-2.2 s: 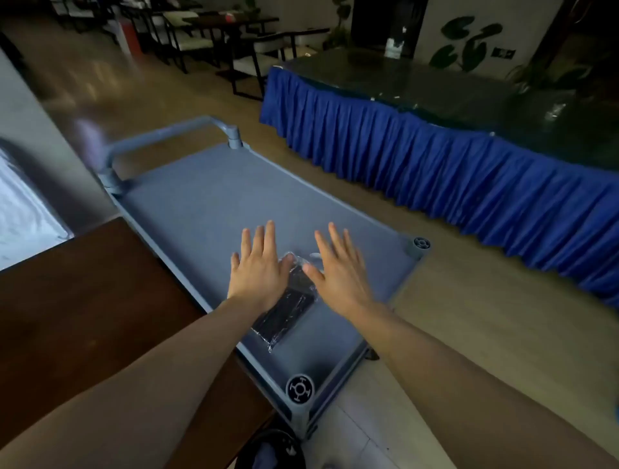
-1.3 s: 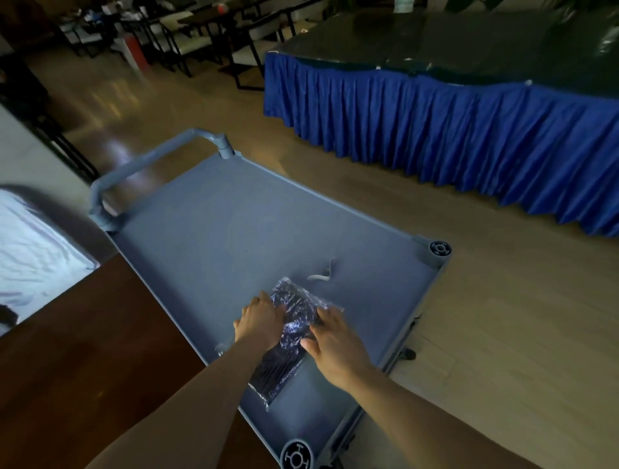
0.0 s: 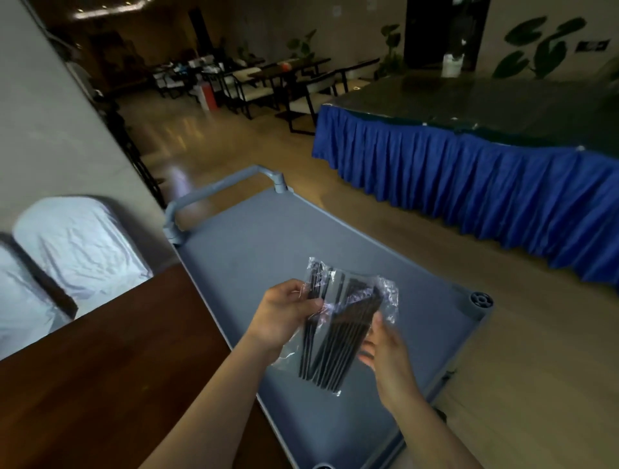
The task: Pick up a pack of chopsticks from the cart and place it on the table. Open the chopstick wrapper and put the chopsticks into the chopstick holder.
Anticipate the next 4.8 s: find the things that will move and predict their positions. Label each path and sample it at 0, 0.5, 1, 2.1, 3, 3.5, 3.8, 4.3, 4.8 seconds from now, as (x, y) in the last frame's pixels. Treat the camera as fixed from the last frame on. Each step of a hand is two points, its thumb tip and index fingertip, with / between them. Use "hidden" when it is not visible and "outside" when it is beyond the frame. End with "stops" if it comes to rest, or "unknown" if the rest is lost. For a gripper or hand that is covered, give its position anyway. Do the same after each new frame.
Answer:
clear plastic chopstick wrapper: (339, 327) (285, 324) (149, 397) outside outside outside outside outside outside
left hand: (321, 306)/(314, 304) (246, 304)/(242, 305) (88, 379)/(111, 374) outside outside outside outside outside outside
right hand: (374, 314)/(353, 319) (328, 286)/(322, 286) (221, 322)/(220, 315) outside (31, 459)/(24, 456) (27, 459)/(21, 466) (11, 454)/(9, 458) outside outside

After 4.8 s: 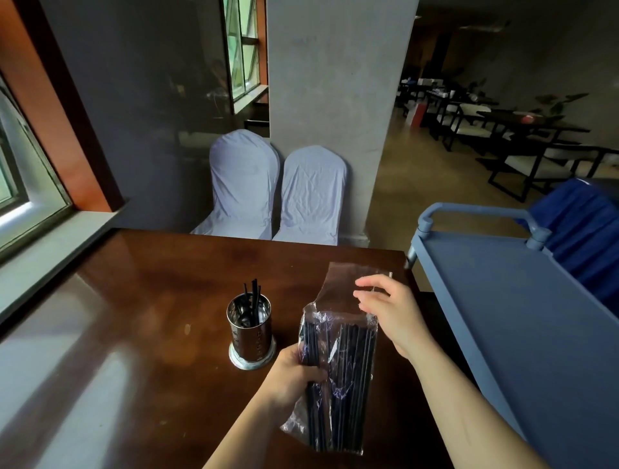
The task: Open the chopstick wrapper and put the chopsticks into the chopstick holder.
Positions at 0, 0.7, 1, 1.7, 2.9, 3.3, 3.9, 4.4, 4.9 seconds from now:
clear plastic chopstick wrapper: (339, 366) (341, 373) (334, 379) (328, 377) (319, 373) (324, 363) (319, 387) (307, 393) (319, 362)
small bundle of black chopsticks: hidden hidden hidden (320, 353) (321, 281) (307, 218) (248, 295) (247, 299) hidden
left hand: (324, 383)/(328, 367) (333, 369)/(337, 367) (341, 367)/(344, 365) (336, 381)/(335, 379) (323, 358)/(323, 372) (324, 372)/(321, 385) (323, 369)/(325, 371) (316, 371)/(324, 364) (322, 357)/(323, 362)
right hand: (358, 296)/(354, 285) (326, 337)/(325, 338) (322, 342)/(312, 346) (330, 319)/(328, 318) (309, 266)/(322, 285) (306, 195)/(307, 216) (241, 288)/(245, 292) (245, 313)/(246, 311) (241, 282)/(248, 259)

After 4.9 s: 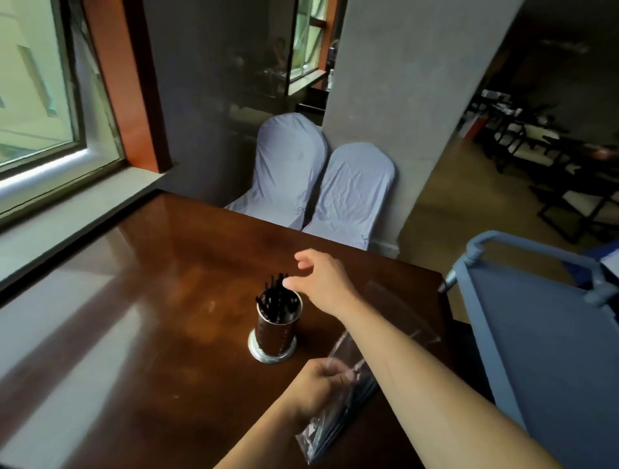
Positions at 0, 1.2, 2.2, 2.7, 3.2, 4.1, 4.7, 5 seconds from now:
clear plastic chopstick wrapper: (350, 382) (385, 390) (384, 388) (377, 384) (369, 377) (351, 384) stops
small bundle of black chopsticks: hidden hidden hidden (377, 368) (421, 297) (287, 293) (282, 305) hidden
left hand: (353, 377)/(354, 384) (373, 415)/(371, 372) (389, 416)/(396, 401) (375, 414)/(386, 392) (367, 405)/(380, 394) (339, 402)/(349, 388) (337, 399)/(347, 380) (347, 398)/(357, 373)
right hand: (286, 279)/(295, 255) (389, 381)/(398, 354) (382, 349)/(384, 351) (380, 350)/(382, 352) (432, 270)/(436, 271) (294, 278)/(292, 280) (286, 301)/(281, 298) (288, 293)/(278, 266)

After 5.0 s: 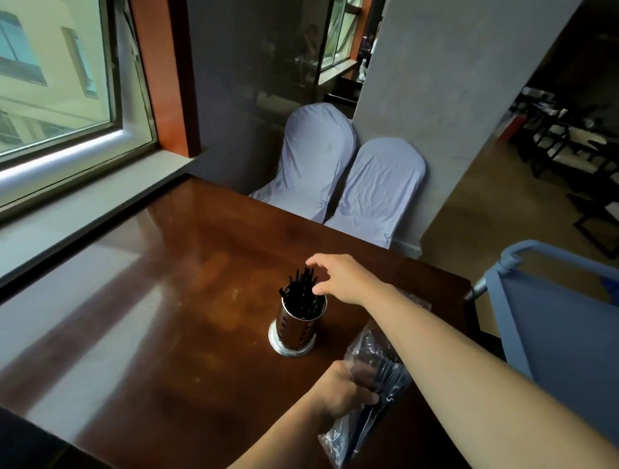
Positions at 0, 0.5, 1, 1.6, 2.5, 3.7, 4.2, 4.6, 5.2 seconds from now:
clear plastic chopstick wrapper: (372, 385) (393, 357) (415, 386) (408, 412) (401, 391) (373, 391) (367, 396) (359, 394) (353, 396)
small bundle of black chopsticks: hidden hidden hidden hidden (426, 358) (436, 237) (330, 274) (316, 288) (310, 301)
small bundle of black chopsticks: hidden hidden hidden hidden hidden (371, 427) (371, 422) (362, 425) (356, 425)
left hand: (371, 402)/(382, 377) (407, 386)/(414, 366) (426, 411)/(433, 389) (427, 420)/(435, 403) (418, 409)/(426, 395) (380, 412)/(383, 405) (373, 410)/(375, 400) (369, 404)/(371, 395) (368, 405)/(372, 395)
right hand: (315, 289)/(307, 261) (456, 292)/(436, 300) (429, 348)/(425, 338) (398, 380)/(408, 373) (422, 318)/(425, 309) (439, 216)/(439, 231) (325, 258)/(324, 268) (311, 288)/(320, 298) (303, 302)/(306, 293)

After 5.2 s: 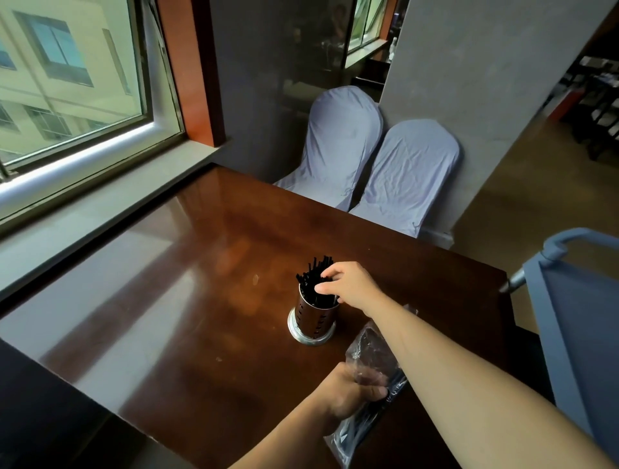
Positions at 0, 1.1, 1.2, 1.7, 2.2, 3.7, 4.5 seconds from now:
clear plastic chopstick wrapper: (368, 385) (433, 392) (437, 389) (421, 386) (410, 378) (383, 398) (374, 387)
small bundle of black chopsticks: (369, 414) (424, 435) (424, 439) (419, 416) (437, 361) (344, 259) hidden
left hand: (383, 394)/(387, 385) (451, 441)/(460, 426) (453, 445)/(460, 426) (446, 434)/(462, 413) (446, 423)/(452, 415) (384, 416)/(394, 409) (388, 404)/(392, 384)
right hand: (318, 289)/(321, 280) (490, 363)/(473, 365) (479, 368)/(471, 369) (422, 364)/(422, 350) (451, 303)/(460, 310) (337, 246)/(342, 259) (331, 270)/(340, 255)

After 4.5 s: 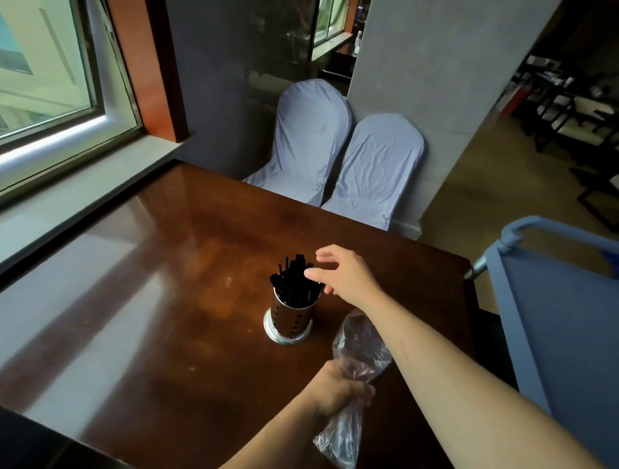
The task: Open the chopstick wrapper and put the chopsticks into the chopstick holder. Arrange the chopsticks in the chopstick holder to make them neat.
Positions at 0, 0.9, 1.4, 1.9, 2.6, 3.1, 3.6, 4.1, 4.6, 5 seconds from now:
clear plastic chopstick wrapper: (353, 382) (391, 357) (409, 362) (404, 365) (416, 379) stops
left hand: (368, 398)/(370, 378) (423, 380)/(410, 367) (426, 382)/(403, 384) (370, 358)/(371, 363) (293, 317)/(252, 282) (303, 314)/(291, 244) (293, 299)/(302, 244) (294, 280)/(304, 266) (291, 269)/(297, 267) (289, 283)/(283, 247)
right hand: (306, 269)/(315, 253) (434, 351)/(424, 325) (440, 387)/(446, 347) (445, 373)/(461, 346) (352, 354)/(372, 325) (300, 309)/(340, 270) (292, 296)/(318, 251) (297, 284)/(305, 262) (303, 275)/(307, 261) (315, 280)/(339, 246)

